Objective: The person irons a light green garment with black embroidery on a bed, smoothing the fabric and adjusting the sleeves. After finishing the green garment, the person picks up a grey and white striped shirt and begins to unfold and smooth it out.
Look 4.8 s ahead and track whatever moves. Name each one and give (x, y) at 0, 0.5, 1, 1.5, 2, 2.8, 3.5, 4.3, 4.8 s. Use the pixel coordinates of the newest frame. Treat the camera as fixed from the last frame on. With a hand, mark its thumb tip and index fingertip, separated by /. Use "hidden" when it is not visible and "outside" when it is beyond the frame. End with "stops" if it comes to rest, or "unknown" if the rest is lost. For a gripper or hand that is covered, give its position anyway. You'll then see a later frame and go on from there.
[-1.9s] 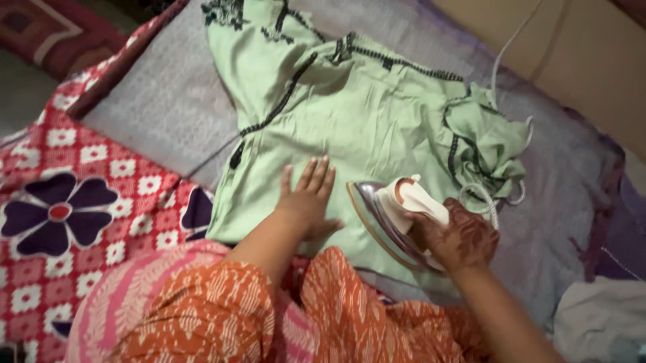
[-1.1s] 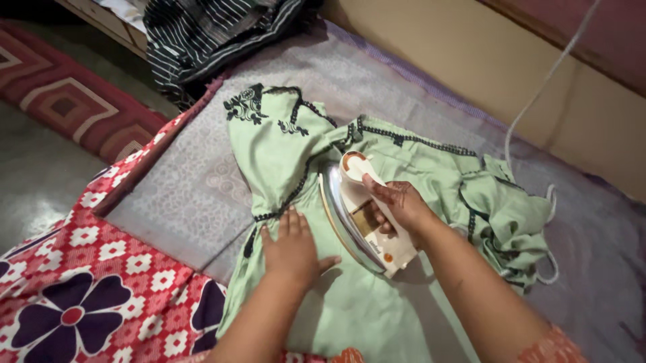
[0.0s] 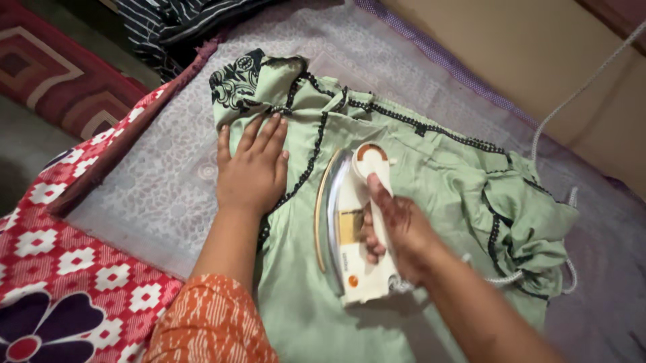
white clothes iron: (353, 224) (351, 190) (344, 183) (356, 219) (383, 212) (397, 184) (463, 235) (512, 320) (501, 229)
left hand: (283, 153)/(282, 121) (282, 154)/(282, 122) (281, 153)/(281, 122) (287, 155)/(286, 124) (283, 153)/(283, 122) (281, 148)/(282, 117) (393, 197)/(399, 163) (403, 209)/(393, 166) (408, 213)/(395, 164)
right hand: (375, 177)/(371, 216) (369, 141)/(369, 183) (367, 131)/(363, 173) (369, 171)/(373, 218) (382, 164)/(390, 214) (401, 135)/(406, 179) (467, 188)/(466, 228) (518, 279)/(509, 306) (516, 188)/(506, 231)

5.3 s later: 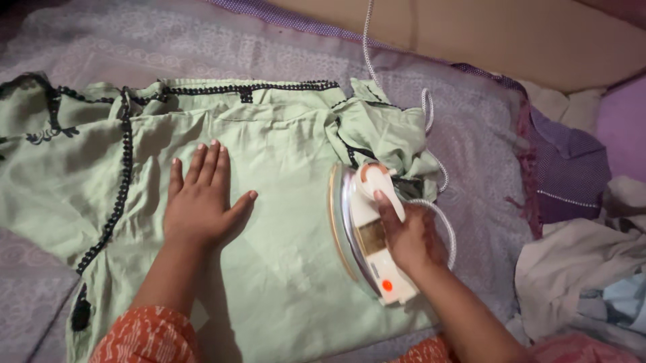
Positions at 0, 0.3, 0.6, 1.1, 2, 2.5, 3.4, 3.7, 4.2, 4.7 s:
white clothes iron: (371, 234) (354, 197) (391, 248) (429, 264) (509, 210) (520, 210) (587, 158) stops
light green garment with black embroidery: (257, 217) (257, 217) (257, 217) (257, 217) (257, 217) (257, 217) (253, 211) (256, 216) (246, 225) (247, 232)
left hand: (251, 195)/(220, 147) (248, 201)/(218, 155) (267, 227)/(255, 190) (305, 247)/(288, 199) (299, 250)/(291, 203) (294, 251)/(285, 207) (147, 161)/(177, 114) (125, 154)/(133, 101) (99, 331)/(130, 296) outside/(107, 306)
right hand: (377, 199)/(387, 215) (346, 155)/(366, 174) (369, 208)/(375, 220) (428, 245)/(429, 243) (529, 206)/(532, 215) (523, 231)/(525, 235) (336, 178)/(336, 146) (370, 188)/(362, 156) (388, 262)/(364, 240) (399, 296)/(376, 257)

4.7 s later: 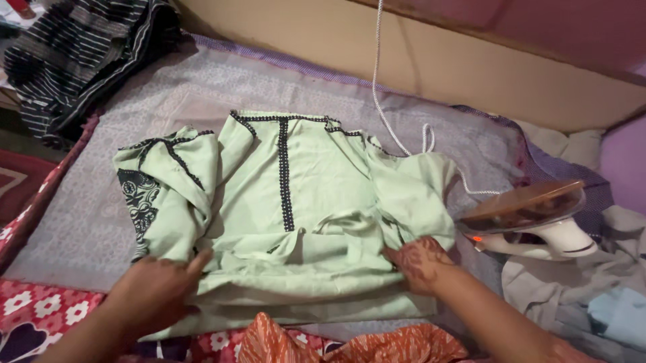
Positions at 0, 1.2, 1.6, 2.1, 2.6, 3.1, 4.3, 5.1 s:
light green garment with black embroidery: (293, 227) outside (274, 139) (275, 157) (277, 153) (282, 161) (282, 179) (293, 177)
left hand: (190, 306)/(203, 257) (91, 4)/outside (116, 199)/(158, 177) (130, 262)/(158, 232) (267, 217)/(248, 209) (274, 265)/(272, 261) (230, 276)/(188, 215) (194, 180)/(178, 169)
right hand: (407, 287)/(391, 256) outside (409, 201)/(394, 178) (409, 235)/(390, 215) (338, 213)/(352, 202) (358, 266)/(353, 253) (431, 237)/(429, 230) (432, 148)/(452, 138)

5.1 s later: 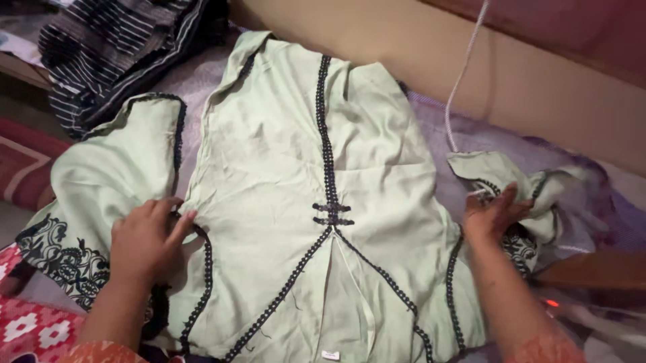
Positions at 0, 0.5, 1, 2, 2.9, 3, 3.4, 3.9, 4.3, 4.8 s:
white clothes iron: (598, 292) (598, 292) (598, 292) (597, 285) outside outside (398, 262) (384, 219) (396, 276) (374, 207)
light green garment with black embroidery: (313, 212) (313, 207) (308, 202) (282, 192) stops
left hand: (192, 217)/(174, 200) (188, 216)/(169, 201) (286, 225)/(288, 193) (400, 342)/(410, 300) (352, 315)/(345, 266) (352, 314)/(342, 267) (361, 324)/(335, 274) (364, 325)/(340, 273) (341, 269)/(330, 249) (313, 227)/(299, 193)
right hand: (485, 191)/(511, 181) (432, 221)/(448, 202) (396, 221)/(417, 196) (576, 312)/(600, 298) outside outside (389, 252)/(415, 242) (364, 185)/(393, 186) (378, 245)/(409, 241) (364, 163)/(390, 177)

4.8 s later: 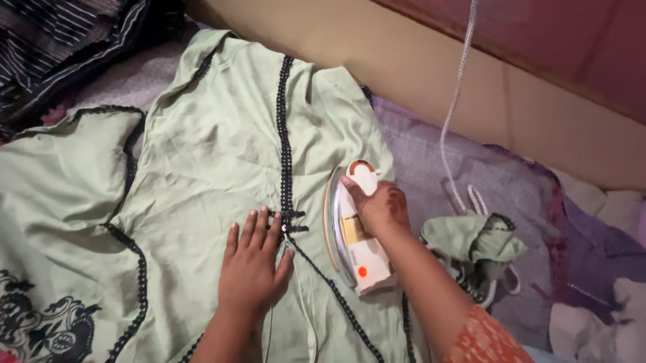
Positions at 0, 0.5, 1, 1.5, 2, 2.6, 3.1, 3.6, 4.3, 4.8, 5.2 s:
white clothes iron: (355, 230) (391, 289) (401, 256) (341, 238) (326, 173) (351, 230) (343, 188) (325, 176) (336, 190) (360, 208) (395, 210)
left hand: (290, 250)/(275, 213) (287, 251)/(272, 211) (288, 250)/(272, 210) (245, 240)/(236, 199) (257, 199)/(234, 161) (159, 103)/(138, 102) (145, 107)/(119, 108) (276, 174)/(270, 145) stops
right hand: (344, 183)/(370, 197) (394, 245)/(430, 247) (392, 219)/(425, 200) (332, 224)/(359, 204) (312, 138)/(345, 128) (339, 209)/(366, 196) (331, 153)/(367, 143) (311, 143)/(347, 130) (322, 163)/(359, 152) (349, 182)/(383, 173) (391, 178)/(423, 176)

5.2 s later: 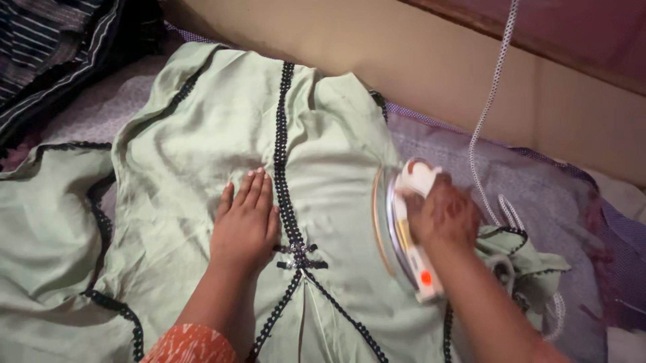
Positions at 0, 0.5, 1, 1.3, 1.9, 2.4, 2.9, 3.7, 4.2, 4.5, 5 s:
white clothes iron: (408, 230) (385, 263) (346, 309) (200, 305) (225, 306) (208, 225) (199, 271) (176, 278) (217, 248) (240, 259) (264, 211)
left hand: (273, 208)/(263, 175) (135, 233)/(100, 200) (108, 280)/(91, 272) (118, 264)/(113, 270) (94, 281)/(100, 278) (103, 280)/(104, 269) (147, 277)/(126, 229) (139, 281)/(86, 239) (152, 282)/(133, 238) (160, 286)/(146, 239) (173, 285)/(150, 240)
right hand: (400, 194)/(435, 188) (376, 247)/(405, 214) (362, 307)/(359, 271) (204, 286)/(211, 242) (214, 275)/(242, 242) (178, 190)/(219, 159) (178, 248)/(209, 205) (169, 257)/(189, 210) (200, 210)/(226, 206) (245, 196)/(254, 213) (249, 166)/(272, 181)

